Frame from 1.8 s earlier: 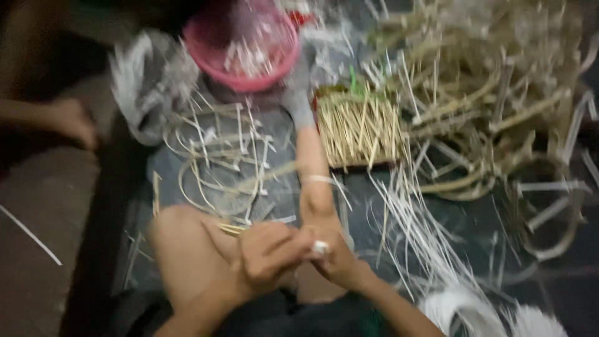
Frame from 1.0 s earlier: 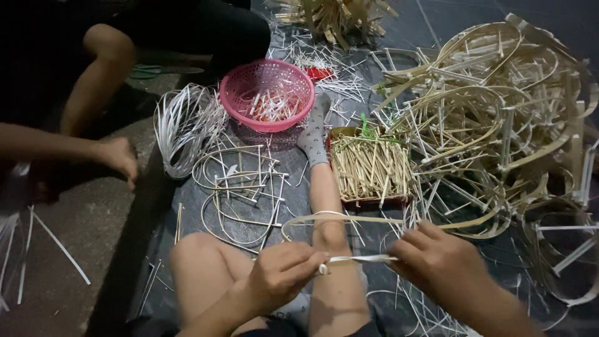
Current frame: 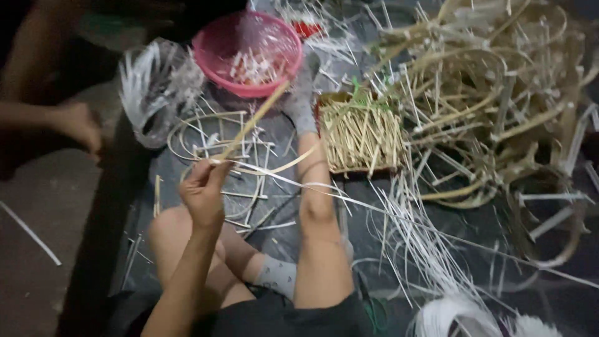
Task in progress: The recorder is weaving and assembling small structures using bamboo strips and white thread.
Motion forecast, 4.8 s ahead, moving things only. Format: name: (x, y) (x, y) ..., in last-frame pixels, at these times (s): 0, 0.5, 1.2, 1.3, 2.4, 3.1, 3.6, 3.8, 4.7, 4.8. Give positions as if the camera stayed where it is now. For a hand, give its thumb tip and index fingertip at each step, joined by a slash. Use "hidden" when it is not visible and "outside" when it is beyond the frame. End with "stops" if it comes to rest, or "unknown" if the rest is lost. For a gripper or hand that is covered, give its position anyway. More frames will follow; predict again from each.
curved bamboo strip frame: (239, 145) (312, 191) (328, 181) (329, 180) (330, 182) (324, 182) (322, 204) (324, 203) (313, 202) (314, 200)
white binding thread: (384, 212) (296, 222) (292, 232) (291, 230) (298, 224) (294, 230) (322, 204) (300, 238) (342, 189) (315, 220)
left hand: (221, 165)/(224, 162) (275, 229)/(279, 218) (287, 247)/(289, 235) (288, 241)/(283, 223) (290, 226)/(294, 217) (289, 248)/(289, 231) (280, 235)/(283, 224) (279, 234)/(283, 223) (268, 229)/(268, 217) (271, 233)/(271, 219)
right hand: (269, 232)/(264, 246) (309, 234)/(309, 210) (292, 221)/(299, 213) (294, 219)/(300, 210) (309, 230)/(310, 210) (296, 221)/(302, 214) (383, 168)/(386, 164) (338, 225)/(334, 215) (395, 162)/(395, 160) (366, 190)/(366, 184)

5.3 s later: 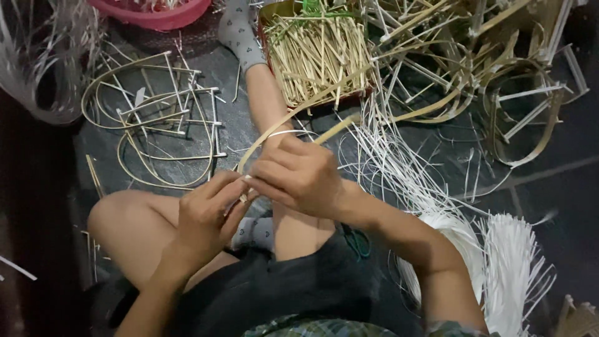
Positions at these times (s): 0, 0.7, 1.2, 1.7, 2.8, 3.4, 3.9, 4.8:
curved bamboo strip frame: (285, 122) (281, 126) (293, 123) (279, 146) (275, 146) (260, 128) (299, 203) (309, 187)
white binding thread: (247, 179) (257, 171) (263, 166) (260, 182) (309, 130) (258, 174) (274, 177) (292, 167)
left hand: (249, 196)/(249, 183) (260, 197)/(260, 186) (259, 194)/(256, 178) (236, 185)/(233, 173) (226, 184)/(224, 172) (238, 162)/(233, 149) (256, 229)/(258, 216) (258, 226)/(267, 210)
right hand: (254, 184)/(259, 173) (258, 174)/(264, 166) (257, 143)/(268, 132) (302, 169)/(292, 160) (355, 91)/(355, 77) (282, 202)/(272, 198) (291, 144)/(286, 147) (311, 117)/(308, 116)

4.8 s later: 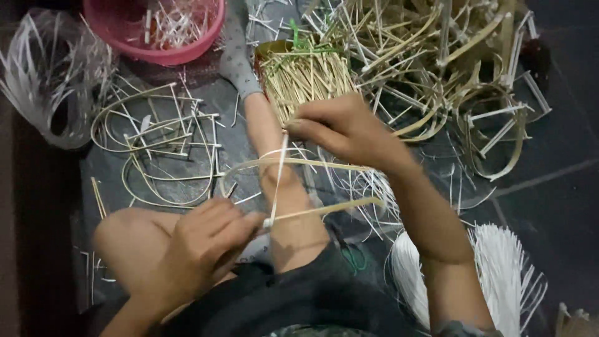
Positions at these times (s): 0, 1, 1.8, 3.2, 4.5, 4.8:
curved bamboo strip frame: (295, 192) (246, 158) (259, 171) (268, 165) (259, 170) (288, 201)
white binding thread: (279, 176) (269, 231) (278, 167) (264, 206) (282, 195) (270, 205)
left hand: (248, 230)/(256, 213) (213, 190)/(211, 187) (235, 210)/(235, 206) (243, 197)/(248, 176) (245, 214)/(246, 207) (245, 244)/(259, 223)
right hand: (294, 130)/(292, 130) (318, 268)/(311, 273) (295, 114)/(288, 123) (278, 231)/(270, 222) (304, 190)/(299, 192) (286, 205)/(276, 204)

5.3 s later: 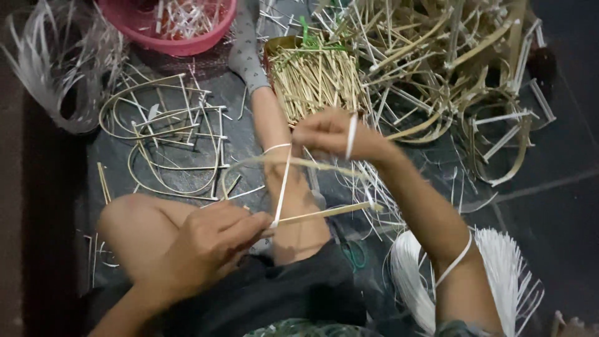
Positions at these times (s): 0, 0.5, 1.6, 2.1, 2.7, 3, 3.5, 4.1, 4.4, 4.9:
curved bamboo strip frame: (295, 192) (272, 193) (263, 140) (284, 207) (288, 196) (248, 158) (261, 165) (295, 200) (267, 167) (269, 173)
white binding thread: (284, 185) (290, 199) (262, 166) (269, 188) (266, 173) (255, 226) (306, 174) (275, 186) (313, 184) (316, 168)
left hand: (259, 236)/(265, 220) (256, 239)/(255, 234) (241, 173)/(245, 163) (254, 228)/(256, 213) (252, 232)/(256, 212) (226, 195)/(226, 176) (236, 198)/(229, 184) (257, 229)/(261, 213) (235, 202)/(234, 184) (238, 212)/(243, 197)
right hand: (297, 144)/(298, 155) (314, 175)/(314, 187) (275, 183)/(269, 166) (283, 149)/(284, 145) (277, 131)/(278, 135) (280, 268)/(279, 270) (348, 170)/(338, 172) (307, 130)/(299, 144) (292, 228)/(283, 225) (293, 173)/(291, 180)

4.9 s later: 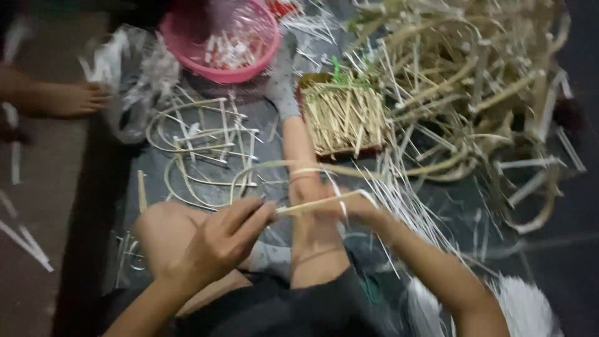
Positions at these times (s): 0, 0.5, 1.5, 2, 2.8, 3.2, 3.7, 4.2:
curved bamboo strip frame: (295, 192) (173, 133) (284, 200) (274, 200) (270, 183) (274, 183) (277, 188) (288, 188)
white binding thread: (337, 195) (303, 199) (286, 206) (280, 206) (279, 238) (278, 239) (284, 242) (287, 234)
left hand: (263, 225)/(269, 211) (137, 157)/(143, 146) (271, 234)/(269, 223) (266, 232)/(265, 219) (259, 218)/(262, 203) (261, 218)/(264, 203) (264, 219)/(266, 204) (267, 207)/(266, 193)
right hand: (314, 197)/(313, 204) (401, 245)/(395, 258) (300, 188)/(299, 176) (297, 175)/(300, 171) (291, 274)/(290, 276) (293, 254)/(289, 250) (306, 265)/(299, 260) (300, 261)/(303, 266)

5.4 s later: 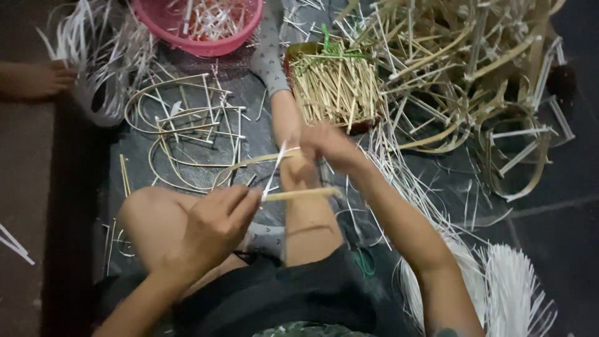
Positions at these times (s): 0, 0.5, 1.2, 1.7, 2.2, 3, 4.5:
curved bamboo strip frame: (276, 183) (277, 165) (272, 161) (263, 180) (271, 188) (263, 161) (253, 174)
white binding thread: (276, 168) (265, 192) (271, 182) (268, 180) (275, 176) (262, 184) (309, 199)
left hand: (252, 206)/(257, 191) (241, 193)/(246, 168) (253, 206)/(257, 186) (257, 210)/(259, 196) (259, 211)/(259, 201) (248, 209)/(252, 193) (221, 180)/(224, 171)
right hand: (298, 139)/(297, 149) (270, 208)/(260, 199) (289, 194)/(284, 183) (279, 156)/(279, 157) (286, 143)/(288, 150) (277, 191)/(270, 183) (349, 210)/(345, 215)

